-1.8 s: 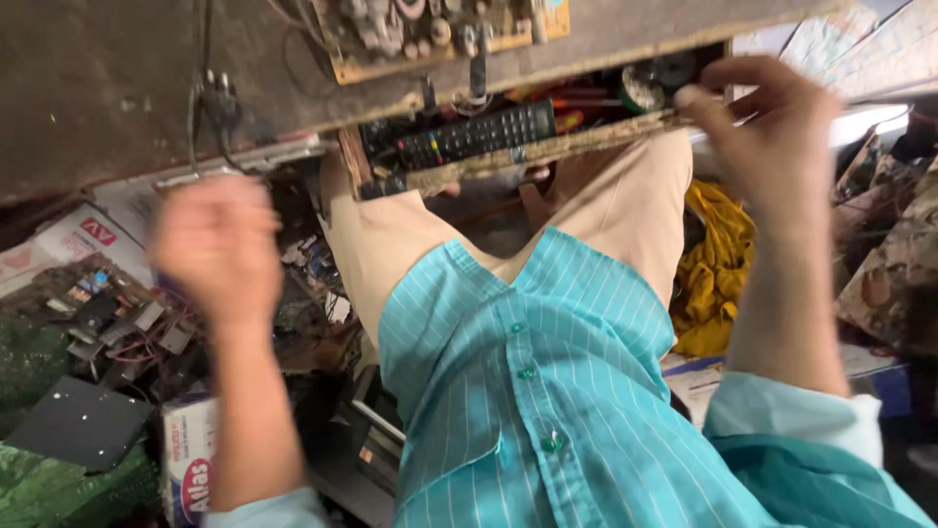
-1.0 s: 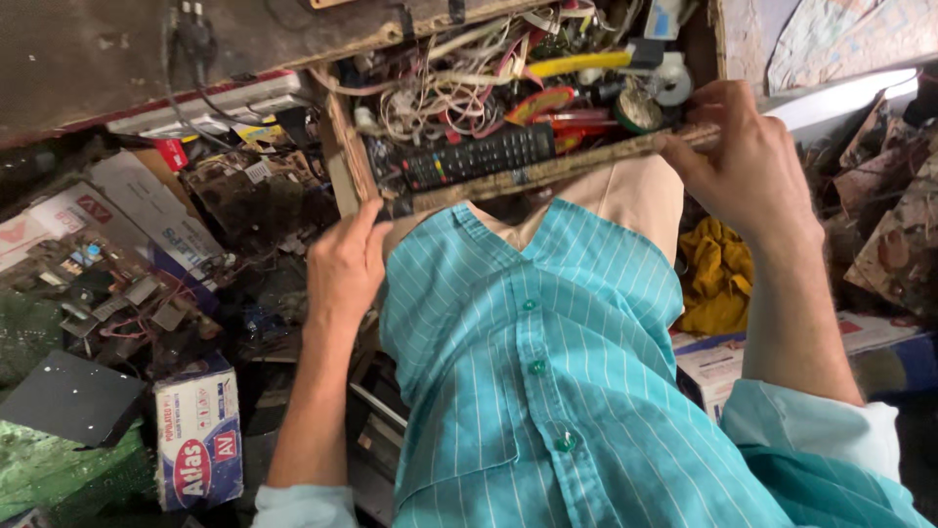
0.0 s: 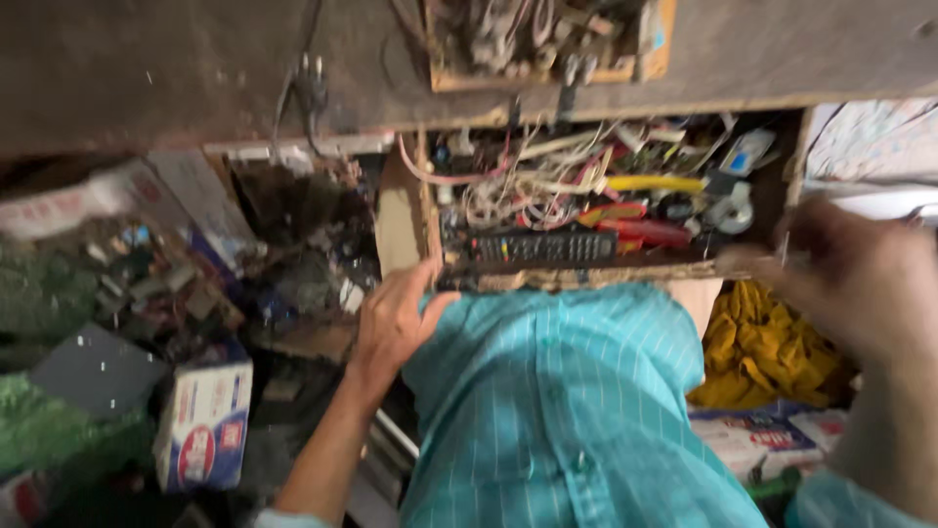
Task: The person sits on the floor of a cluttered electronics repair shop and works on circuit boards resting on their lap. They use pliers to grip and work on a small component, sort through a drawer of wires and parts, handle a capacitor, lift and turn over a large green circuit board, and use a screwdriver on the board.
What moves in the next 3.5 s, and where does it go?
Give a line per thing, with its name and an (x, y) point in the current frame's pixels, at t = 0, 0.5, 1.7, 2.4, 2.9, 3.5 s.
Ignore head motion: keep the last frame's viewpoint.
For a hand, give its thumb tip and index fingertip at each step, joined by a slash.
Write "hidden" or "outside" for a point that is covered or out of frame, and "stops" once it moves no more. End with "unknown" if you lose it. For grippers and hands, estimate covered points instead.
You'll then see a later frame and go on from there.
wooden drawer: (608, 198) (612, 170) (595, 147) stops
large circuit board with components: (550, 37) (550, 37) (550, 37) (550, 37) (550, 37) (560, 0)
left hand: (455, 297)/(432, 263) (447, 198)/(416, 227) (325, 253)/(347, 284) outside (547, 334)/(553, 298) (428, 61)/(427, 29)
right hand: (738, 267)/(793, 247) (717, 196)/(744, 219) (509, 262)/(502, 249) (800, 152)/(806, 116) unknown

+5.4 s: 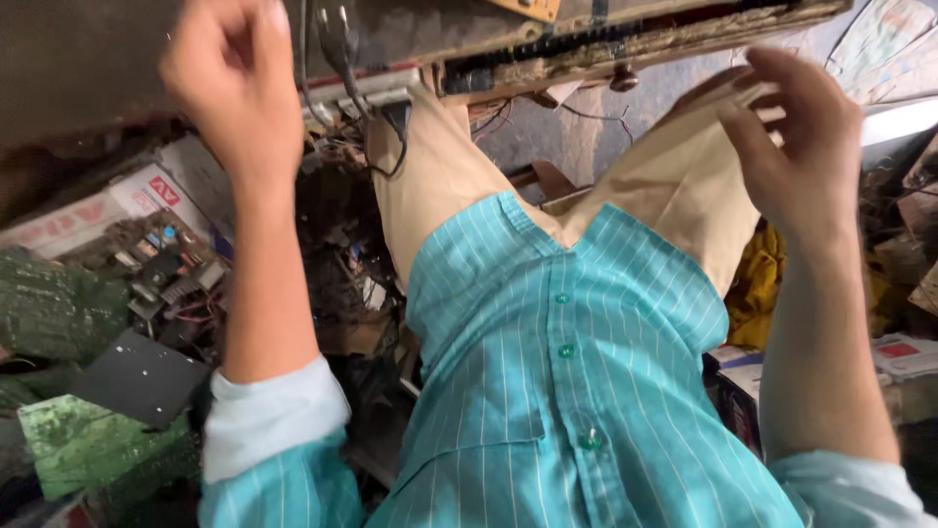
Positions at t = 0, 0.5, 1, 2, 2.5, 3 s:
wooden drawer: (638, 51) (610, 28) (597, 38) (636, 37) (647, 75) (630, 145)
left hand: outside/(258, 4) (351, 182)/(331, 183) (288, 92)/(284, 107) unknown
right hand: (723, 102)/(743, 51) (681, 76)/outside (667, 73)/(695, 1) (644, 59)/(667, 25) (665, 156)/(663, 118) (750, 229)/(751, 217)

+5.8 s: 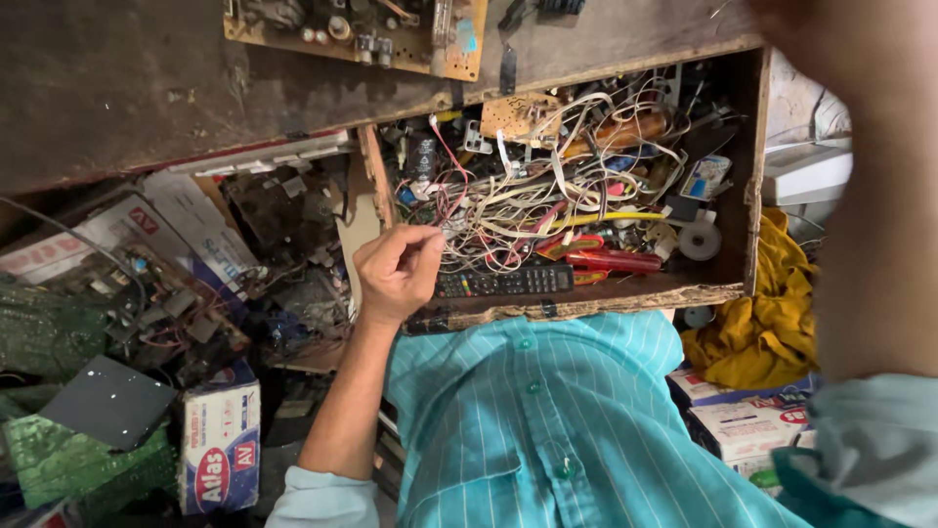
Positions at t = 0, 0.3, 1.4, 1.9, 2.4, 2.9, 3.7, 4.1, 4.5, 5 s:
red and yellow handled pliers: (575, 255) (575, 255) (575, 255) (575, 255) (575, 255) (566, 258) (710, 213) (729, 198) (749, 184) (730, 185)
black cylindrical capacitor: (560, 6) (580, 15) (576, 145) (578, 143) (366, 215) (282, 257) (540, 160) (502, 171) (547, 165) (550, 152)
small black transistor: (513, 18) (517, 41) (530, 116) (534, 103) hidden hidden (515, 108) (473, 134) (522, 115) (499, 132)
left hand: (437, 233)/(433, 233) (443, 229)/(437, 226) (553, 126)/(554, 125) (557, 119)/(556, 118) (361, 214)/(361, 195) (259, 247)/(262, 245) (543, 167)/(488, 94) (521, 180)/(492, 129) (547, 168)/(509, 98) (551, 165)/(516, 112)
right hand: (715, 12)/outside (580, 57)/(604, 29) (566, 164)/(584, 116) (574, 160)/(592, 129) (770, 186)/(772, 178) (601, 267)/(571, 239) (698, 221)/(702, 200) (792, 187)/(802, 157) (761, 184)/(737, 150) (783, 179)/(737, 132)

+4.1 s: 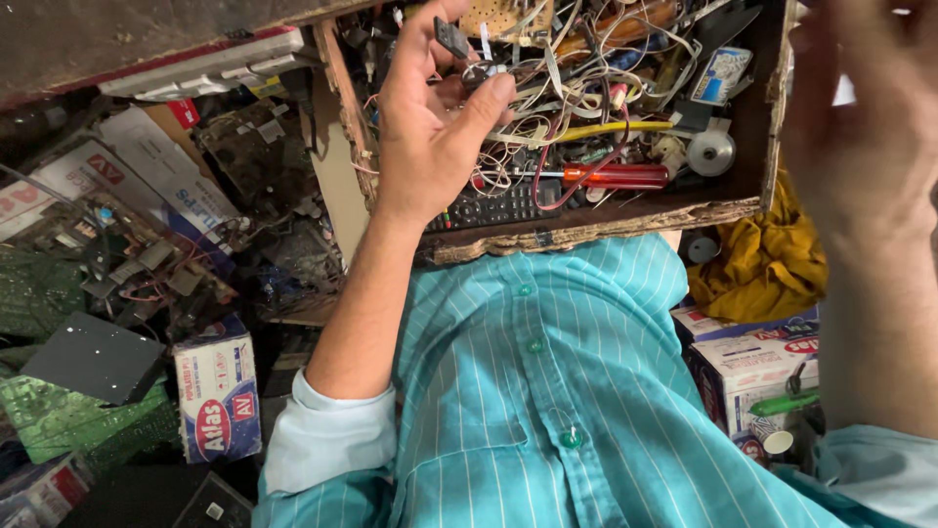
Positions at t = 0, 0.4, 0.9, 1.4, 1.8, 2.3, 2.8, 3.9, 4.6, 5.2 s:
red and yellow handled pliers: (750, 84) (773, 66) (749, 75) (665, 81) (693, 63) (633, 122) (602, 101) (613, 93) (617, 61) (619, 6)
black cylindrical capacitor: (487, 79) (537, 72) (540, 54) (575, 56) (578, 46) (601, 11) (612, 13) (629, 3) outside outside
small black transistor: (451, 38) (507, 14) (481, 36) (518, 50) (521, 67) (534, 31) (547, 32) (557, 32) outside outside
left hand: (507, 84)/(471, 21) (537, 71)/outside (541, 67)/outside (558, 70)/(536, 17) (550, 65)/(549, 63) (529, 42)/(540, 25) (547, 43)/(557, 21) (571, 42)/(578, 27) outside outside
right hand: (818, 80)/(832, 41) (786, 72)/(758, 34) (809, 67)/(758, 14) (629, 110)/(639, 23) (680, 70)/(679, 1) (596, 166)/(597, 125) (582, 158)/(588, 88) (591, 144)/(590, 88) (596, 120)/(589, 99) (606, 63)/(601, 71)

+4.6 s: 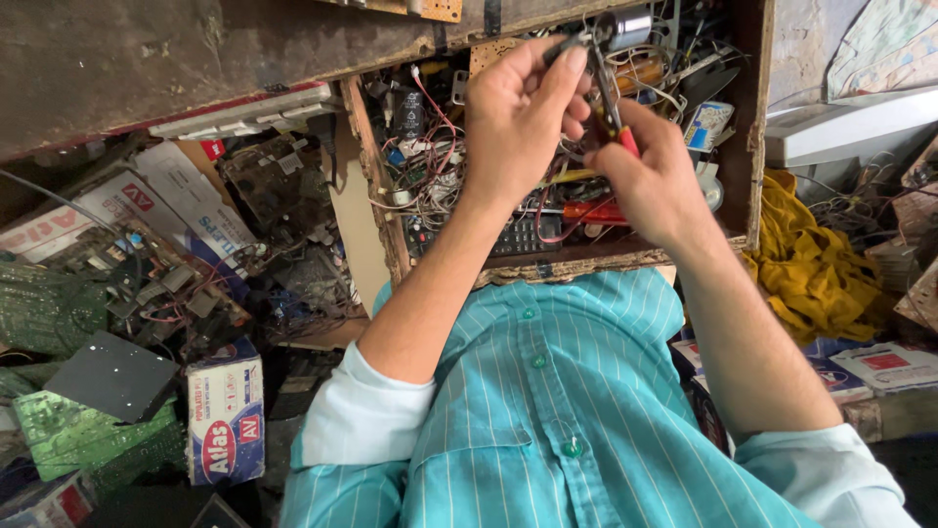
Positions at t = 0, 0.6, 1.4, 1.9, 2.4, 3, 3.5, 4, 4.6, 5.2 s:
red and yellow handled pliers: (613, 106) (615, 57) (615, 60) (619, 60) (629, 57) (670, 209) (649, 206) (612, 206) (622, 212) (622, 212)
black cylindrical capacitor: (627, 29) outside outside outside hidden hidden hidden hidden (637, 42) (599, 106)
small black transistor: (563, 51) outside (564, 13) (572, 11) (573, 9) (515, 192) (513, 183) (492, 90) hidden hidden
left hand: (580, 51)/(589, 45) outside (586, 4)/outside (593, 2)/outside (594, 3)/outside (507, 190)/(505, 201) (499, 178)/(499, 192) (497, 112)/(464, 139) (568, 98)/(559, 73) (577, 118)/(575, 87)
right hand: (595, 157)/(588, 138) (603, 107)/(598, 114) (608, 113)/(601, 124) (615, 112)/(602, 119) (624, 106)/(608, 110) (681, 235)/(686, 157) (655, 230)/(663, 153) (610, 232)/(625, 143) (619, 68)/(637, 27) (583, 131)/(589, 81)

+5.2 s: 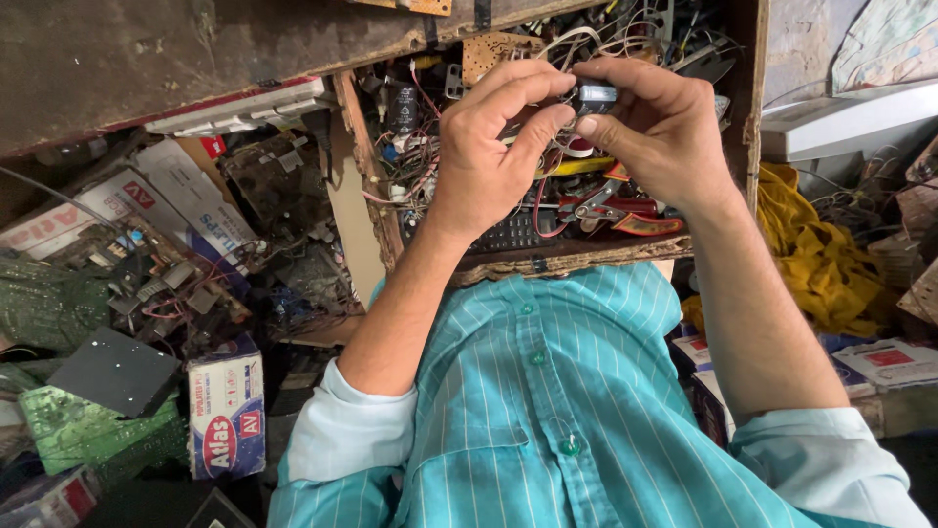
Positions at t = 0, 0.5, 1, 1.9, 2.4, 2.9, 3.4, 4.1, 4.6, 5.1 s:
red and yellow handled pliers: (616, 205) (616, 205) (616, 205) (616, 205) (616, 205) (613, 205) hidden hidden (592, 219) (600, 177)
black cylindrical capacitor: (594, 98) (588, 100) (577, 114) (583, 108) (471, 117) (354, 126) (215, 156) (142, 184) (253, 172) hidden
left hand: (570, 111)/(567, 80) (559, 97)/(556, 84) (547, 100)/(551, 98) (566, 104)/(572, 78) (484, 93)/(486, 74) (382, 127)/(359, 109) (249, 153)/(221, 142) (144, 191)/(165, 176) (256, 159)/(245, 137) (565, 181)/(560, 163)
right hand: (578, 125)/(583, 74) (572, 129)/(576, 79) (564, 144)/(566, 98) (613, 111)/(585, 103) (775, 83)/(756, 93) (625, 241)/(613, 176) (718, 216)/(754, 125) (676, 203)/(720, 120) (609, 223)/(627, 151) (628, 200)/(602, 181)

